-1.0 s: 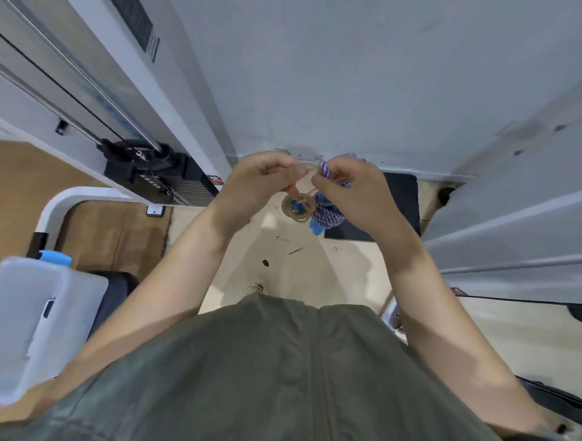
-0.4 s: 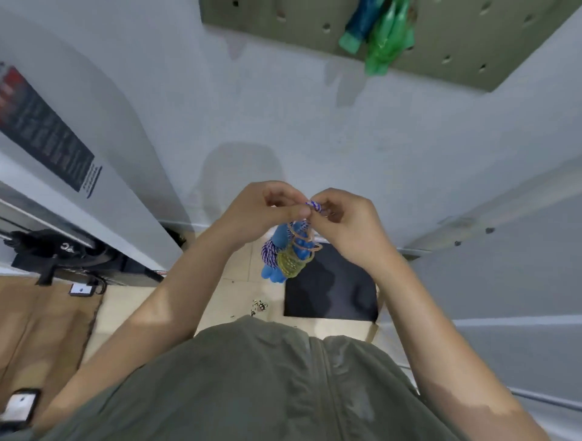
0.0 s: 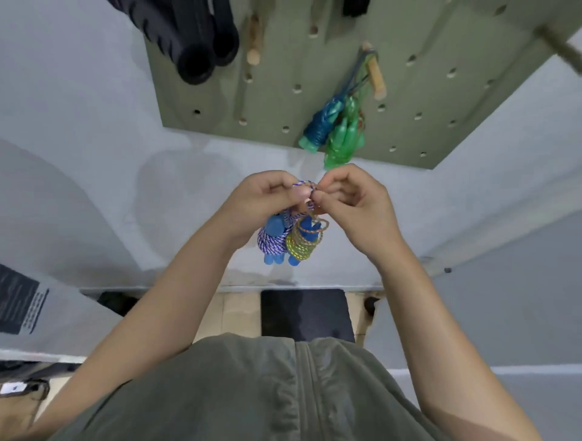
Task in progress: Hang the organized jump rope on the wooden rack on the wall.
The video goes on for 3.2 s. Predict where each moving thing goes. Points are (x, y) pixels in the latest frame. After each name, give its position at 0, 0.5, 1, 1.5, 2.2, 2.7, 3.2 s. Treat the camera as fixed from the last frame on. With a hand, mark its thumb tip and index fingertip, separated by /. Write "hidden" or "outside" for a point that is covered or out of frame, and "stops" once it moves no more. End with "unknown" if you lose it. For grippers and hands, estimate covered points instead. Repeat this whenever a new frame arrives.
purple-white jump rope with blue handles: (274, 239) (296, 180) (326, 164) (341, 164) (315, 149) (316, 151) (322, 155)
yellow-orange jump rope with blue handles: (303, 241) (327, 174) (354, 149) (366, 137) stops
left hand: (312, 195)/(303, 199) (340, 115)/(342, 113) (355, 83)/(357, 92) (378, 92)/(382, 100) (357, 86)/(355, 81) (355, 69)/(355, 61) (359, 79)/(356, 73)
right hand: (315, 196)/(322, 189) (364, 115)/(370, 113) (390, 71)/(392, 75) (395, 88)/(393, 81) (387, 71)/(391, 74) (375, 44)/(378, 60) (382, 64)/(384, 78)

